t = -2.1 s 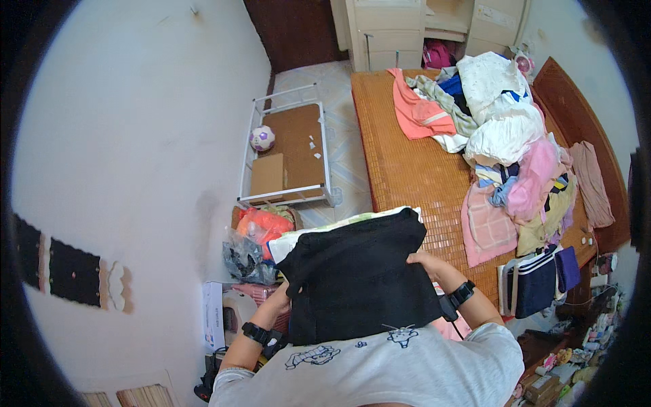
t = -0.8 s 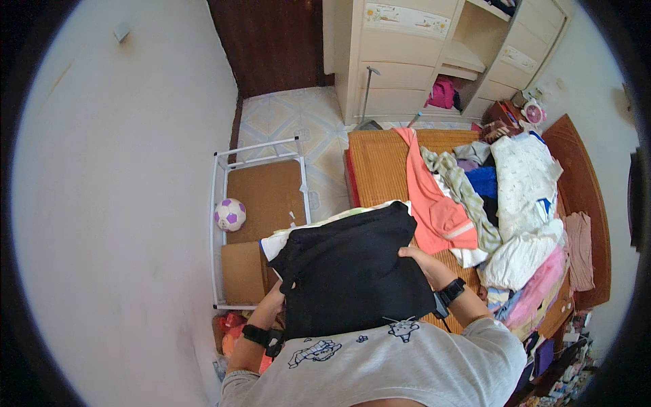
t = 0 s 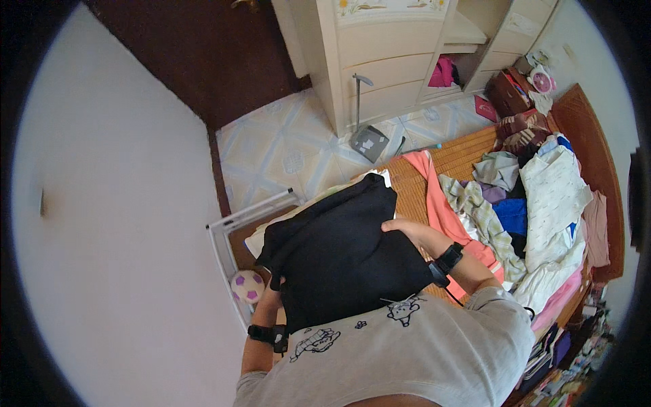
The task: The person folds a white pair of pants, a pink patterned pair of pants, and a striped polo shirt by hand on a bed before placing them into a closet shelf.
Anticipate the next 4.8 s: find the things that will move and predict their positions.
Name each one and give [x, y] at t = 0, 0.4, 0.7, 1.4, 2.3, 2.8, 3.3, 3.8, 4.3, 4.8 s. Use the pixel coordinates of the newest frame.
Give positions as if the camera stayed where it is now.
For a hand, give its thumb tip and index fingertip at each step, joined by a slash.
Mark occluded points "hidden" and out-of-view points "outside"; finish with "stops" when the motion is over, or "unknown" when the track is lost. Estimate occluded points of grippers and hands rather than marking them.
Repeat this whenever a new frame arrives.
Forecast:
stack of folded clothes with black top garment: [341, 249] [325, 189] [336, 143] [368, 102] [410, 54] [463, 69] [495, 76] [495, 44] [478, 31] [459, 8]
left hand: [284, 275]/[288, 262] [271, 188]/[277, 193] [288, 129]/[288, 138] [338, 77]/[338, 90] [383, 33]/[382, 46] [441, 47]/[430, 59] [477, 54]/[471, 68] [476, 26]/[474, 37] [457, 22]/[459, 29] [452, 11]/[446, 10]
right hand: [381, 228]/[370, 227] [371, 171]/[363, 172] [378, 135]/[372, 139] [407, 107]/[400, 114] [446, 60]/[439, 64] [492, 78]/[485, 82] [521, 88]/[513, 94] [515, 51]/[509, 54] [493, 28]/[489, 35] [475, 6]/[469, 6]

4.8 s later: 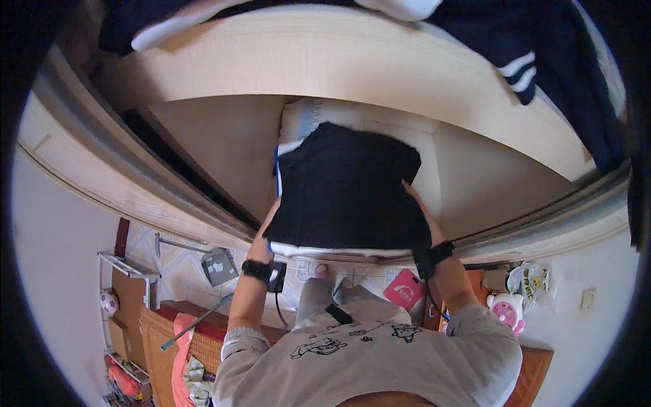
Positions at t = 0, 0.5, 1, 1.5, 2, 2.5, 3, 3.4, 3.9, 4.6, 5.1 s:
stack of folded clothes with black top garment: [346, 191] [339, 96] [331, 95] [330, 97] [325, 96] [318, 99] [325, 109] [322, 104] [322, 104] hidden hidden
left hand: [285, 210]/[293, 195] [285, 138]/[274, 121] [284, 115]/[283, 109] [310, 138]/[293, 131] [303, 130]/[279, 121] [299, 133]/[276, 131] [309, 267]/[311, 263] [291, 358]/[297, 357] [291, 366]/[295, 362] [229, 355]/[235, 353] [195, 343]/[200, 341]
right hand: [408, 194]/[400, 183] [405, 104]/[394, 100] [377, 91]/[366, 90] [373, 86]/[362, 86] [370, 92]/[358, 92] [333, 137]/[325, 104] [336, 120]/[317, 97] [331, 154]/[311, 143] [337, 274]/[331, 274] [248, 268]/[245, 270] [199, 265]/[197, 263]

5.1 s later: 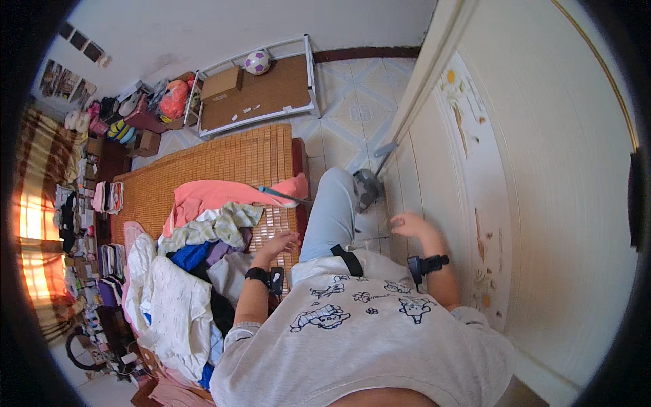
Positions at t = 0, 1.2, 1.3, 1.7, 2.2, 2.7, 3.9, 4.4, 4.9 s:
left hand: [294, 236]/[297, 237] [257, 157]/[261, 158] [254, 158]/[260, 158] [234, 146]/[240, 143] [204, 178]/[208, 176] [169, 178]/[173, 178] [102, 179]/[104, 181] [94, 190]/[96, 190] [93, 228]/[95, 230]
right hand: [395, 231]/[393, 222] [378, 77]/[376, 79] [366, 67]/[365, 69] [300, 46]/[296, 50] [216, 72]/[214, 77] [205, 89]/[205, 93] [124, 123]/[126, 125] [102, 149]/[104, 152] [89, 193]/[91, 196]

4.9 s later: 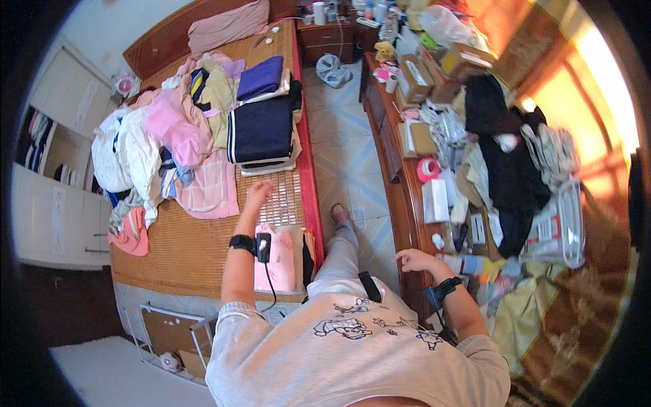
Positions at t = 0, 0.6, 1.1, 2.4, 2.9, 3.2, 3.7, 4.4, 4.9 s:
stack of folded clothes with navy white-striped top garment: [262, 133] [262, 133] [270, 149] [306, 159] [313, 163] [311, 155] [292, 148] [315, 249] [329, 307]
left hand: [271, 186]/[274, 185] [226, 153]/[230, 157] [236, 164]/[245, 166] [282, 178]/[283, 178] [289, 186]/[290, 186] [291, 185]/[291, 186] [291, 194]/[289, 195] [351, 283]/[343, 279] [371, 333]/[363, 326]
right hand: [404, 271]/[394, 264] [347, 166]/[343, 168] [320, 154]/[322, 162] unknown

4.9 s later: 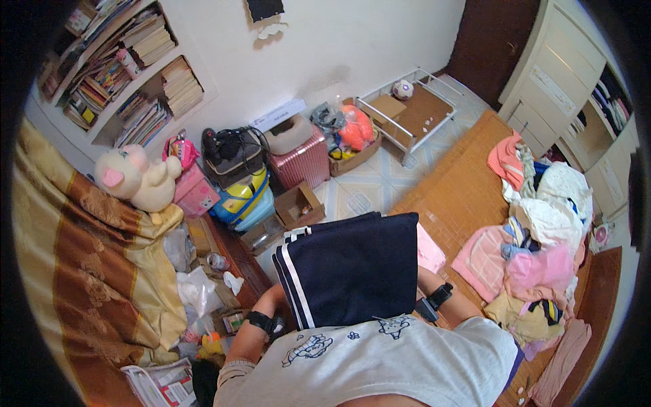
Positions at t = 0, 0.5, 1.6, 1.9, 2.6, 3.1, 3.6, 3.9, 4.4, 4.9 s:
stack of folded clothes with navy white-striped top garment: [348, 270] [325, 208] [406, 141] [431, 134] [471, 82] [479, 85] [485, 78] [491, 78] [505, 82] [521, 91]
left hand: [300, 269]/[307, 268] [277, 200]/[286, 207] [378, 111]/[380, 122] [402, 104]/[403, 115] [454, 68]/[454, 76] [461, 67]/[461, 74] [472, 62]/[472, 69] [480, 61]/[478, 68] [497, 69]/[496, 74] [521, 79]/[519, 83]

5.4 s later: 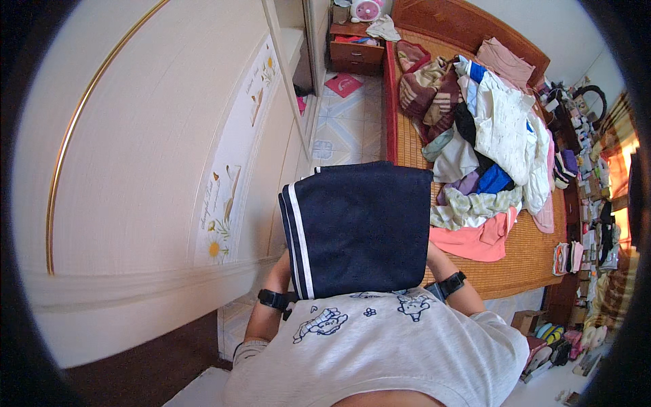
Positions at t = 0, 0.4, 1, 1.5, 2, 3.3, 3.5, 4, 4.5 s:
stack of folded clothes with navy white-striped top garment: [356, 229] [346, 185] [368, 98] [366, 58] [285, 13] [182, 35] [181, 35] [194, 27] [206, 31]
left hand: [298, 246]/[311, 250] [293, 215]/[303, 214] [331, 94]/[337, 105] [313, 57]/[319, 64] [260, 38]/[264, 39] [179, 48]/[172, 53] [184, 56]/[170, 64] [190, 47]/[175, 56] [207, 54]/[195, 60]
right hand: [403, 233]/[393, 234] [386, 183]/[378, 189] [400, 104]/[396, 108] [408, 73]/[405, 79] [315, 3]/[310, 9] [198, 27]/[190, 24] [200, 27]/[191, 25] [197, 5]/outside [203, 20]/[187, 12]

